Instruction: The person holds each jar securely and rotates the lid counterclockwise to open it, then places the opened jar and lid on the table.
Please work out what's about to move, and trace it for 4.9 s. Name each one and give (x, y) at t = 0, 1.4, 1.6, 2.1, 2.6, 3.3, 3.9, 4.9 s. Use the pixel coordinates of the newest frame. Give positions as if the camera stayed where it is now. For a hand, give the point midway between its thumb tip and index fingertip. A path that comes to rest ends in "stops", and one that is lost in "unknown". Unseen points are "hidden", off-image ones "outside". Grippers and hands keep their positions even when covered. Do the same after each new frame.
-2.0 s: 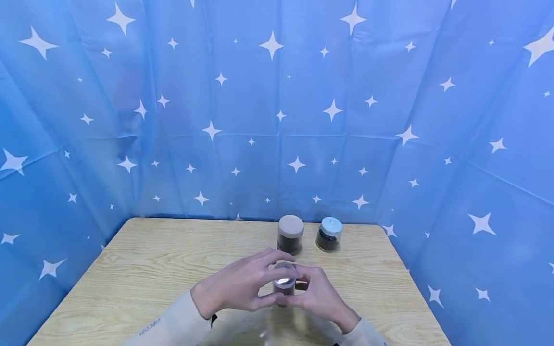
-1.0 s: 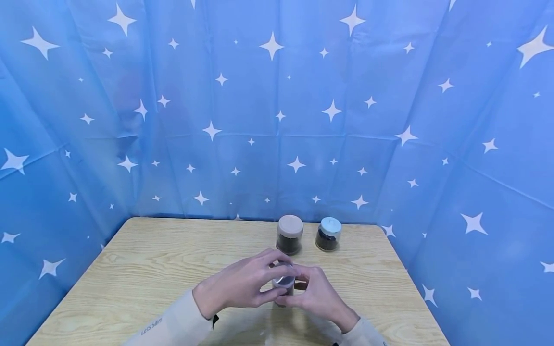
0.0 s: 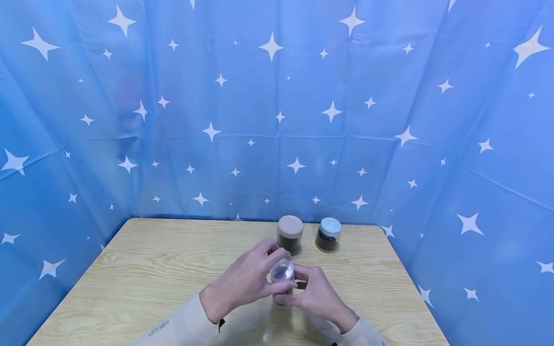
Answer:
narrow clear jar with dark contents: (284, 290) (288, 283) (289, 284) (290, 282) (286, 281) (275, 274) (265, 265) (250, 252)
small clear lid: (282, 270) (233, 251) (226, 252) (215, 254) (212, 251) stops
left hand: (298, 274) (248, 251) (240, 253) (228, 255) (224, 254) (222, 250) (226, 247) (228, 250)
right hand: (281, 286) (286, 283) (286, 283) (288, 282) (283, 281) (273, 274) (263, 264) (249, 250)

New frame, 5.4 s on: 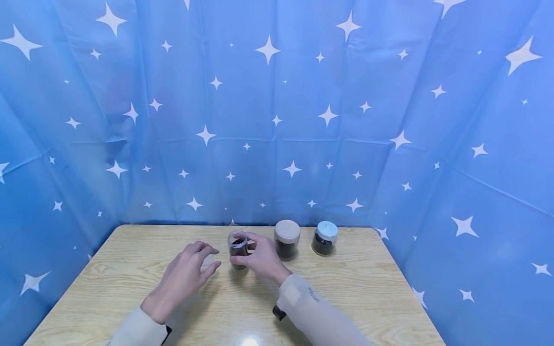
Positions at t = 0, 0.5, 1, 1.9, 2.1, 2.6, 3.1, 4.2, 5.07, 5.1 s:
narrow clear jar with dark contents: (239, 251) (230, 248) stops
left hand: (225, 259) (230, 268) (237, 273) (251, 278) (256, 279) (268, 281) (279, 278) (293, 265) (294, 257) (294, 256)
right hand: (237, 248) (230, 245) (229, 243) (252, 237) (258, 234) (277, 229) (293, 228) (292, 236) (295, 243) (295, 244)

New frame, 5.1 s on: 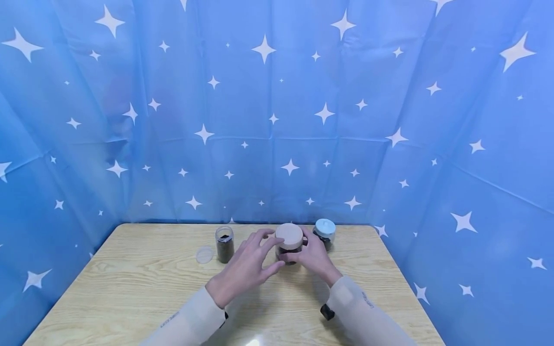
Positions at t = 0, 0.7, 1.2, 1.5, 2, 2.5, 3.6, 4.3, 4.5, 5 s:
wide jar with pale pink lid: (289, 244) (283, 261) (286, 271) (287, 270) (287, 271) (288, 271) (284, 266) (282, 277) stops
left hand: (291, 253) (298, 257) (304, 272) (306, 271) (308, 275) (310, 272) (304, 266) (299, 284) (296, 284) (294, 280)
right hand: (293, 241) (286, 258) (287, 272) (288, 273) (289, 273) (288, 270) (284, 269) (287, 278) (284, 280) (281, 278)

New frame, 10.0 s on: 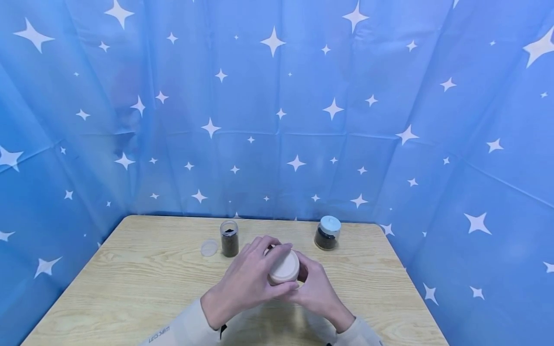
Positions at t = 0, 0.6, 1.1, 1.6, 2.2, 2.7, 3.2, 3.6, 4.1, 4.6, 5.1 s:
wide jar with pale pink lid: (283, 270) (283, 274) (284, 280) stops
left hand: (301, 267) (302, 273) (302, 283) (301, 285) (304, 283) (306, 279) (307, 280) (305, 282) (300, 289) (301, 288) (306, 281)
right hand: (283, 273) (285, 276) (285, 281) stops

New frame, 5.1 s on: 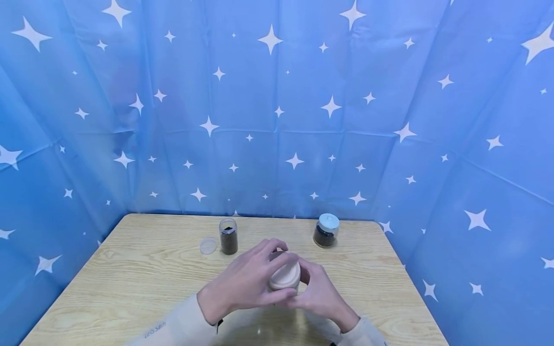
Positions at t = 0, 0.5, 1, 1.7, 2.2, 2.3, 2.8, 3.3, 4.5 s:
left hand: (304, 277) (303, 275) (303, 276) (302, 291) (301, 290) (302, 291) (303, 288) (305, 281) (302, 269)

